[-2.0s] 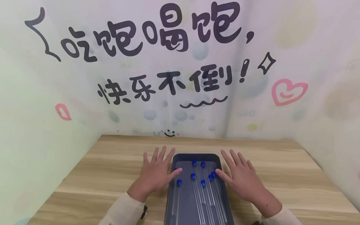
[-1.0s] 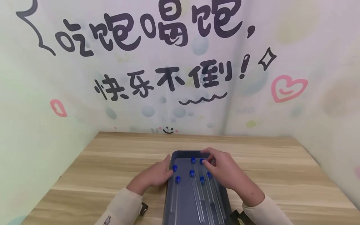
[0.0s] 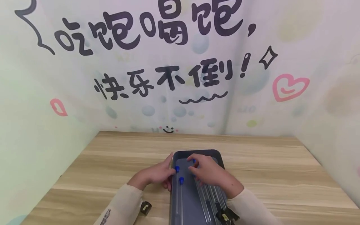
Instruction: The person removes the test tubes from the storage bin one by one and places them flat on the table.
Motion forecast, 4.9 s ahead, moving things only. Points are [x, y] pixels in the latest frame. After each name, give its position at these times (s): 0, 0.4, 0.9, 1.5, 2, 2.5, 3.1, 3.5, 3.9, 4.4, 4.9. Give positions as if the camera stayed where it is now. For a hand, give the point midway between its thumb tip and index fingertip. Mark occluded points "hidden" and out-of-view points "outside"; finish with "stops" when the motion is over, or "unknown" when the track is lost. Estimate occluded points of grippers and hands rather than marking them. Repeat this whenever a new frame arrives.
clear test tube with blue cap: [182, 202] [182, 202] [182, 202] [182, 202] [180, 199] [180, 199] [181, 199] [181, 199] [182, 199] [184, 196] [183, 194]
right hand: [186, 165] [180, 167] [178, 173] [179, 174] [177, 174] [177, 177] [177, 181] [177, 181] [177, 181] [178, 176] [177, 170]

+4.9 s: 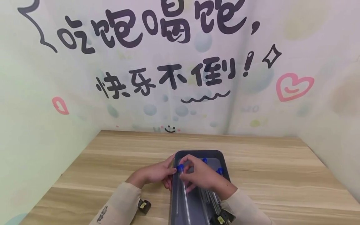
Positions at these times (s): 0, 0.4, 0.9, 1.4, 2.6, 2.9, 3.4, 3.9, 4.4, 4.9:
clear test tube with blue cap: [185, 194] [189, 187] [201, 181] [217, 178] [233, 175] [235, 175] [235, 180] [235, 183] [235, 186] [235, 186]
right hand: [179, 169] [183, 163] [196, 155] [211, 151] [226, 151] [229, 153] [228, 159] [228, 162] stops

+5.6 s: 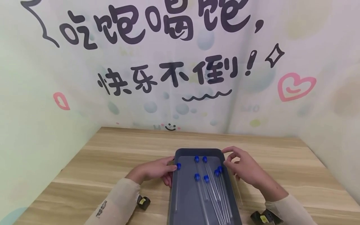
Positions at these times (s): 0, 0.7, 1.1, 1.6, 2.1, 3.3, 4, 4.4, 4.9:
right hand: [221, 157] [205, 151] [198, 148] [188, 153] [183, 159] [181, 165] [181, 167] stops

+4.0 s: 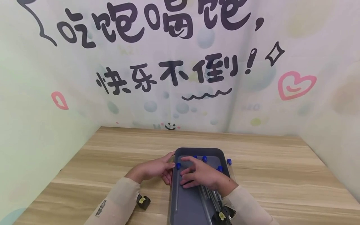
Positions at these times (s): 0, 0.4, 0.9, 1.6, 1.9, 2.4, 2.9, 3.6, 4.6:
clear test tube with blue cap: [177, 187] [177, 187] [177, 187] [177, 187] [177, 187] [177, 186] [181, 176] [186, 172] [191, 163]
right hand: [181, 167] [181, 167] [181, 167] [179, 169] [177, 173] [177, 171] [181, 162] [183, 159] [187, 150]

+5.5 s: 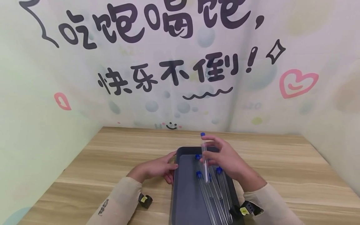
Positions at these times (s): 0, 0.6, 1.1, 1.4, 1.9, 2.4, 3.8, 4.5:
clear test tube with blue cap: [205, 158] [219, 161] [232, 163] [238, 165] [242, 171] [242, 175] [245, 182] [239, 176]
right hand: [202, 145] [216, 147] [227, 150] [231, 150] [234, 157] [234, 166] stops

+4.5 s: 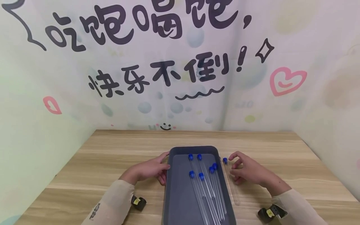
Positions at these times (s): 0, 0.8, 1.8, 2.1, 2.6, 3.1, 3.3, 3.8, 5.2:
clear test tube with blue cap: [199, 199] [199, 199] [199, 199] [199, 199] [199, 199] [198, 199] [196, 199] [191, 200] [193, 201]
right hand: [228, 167] [227, 161] [201, 161] [197, 164] [190, 166] [185, 172] [183, 174] [181, 176] [181, 182]

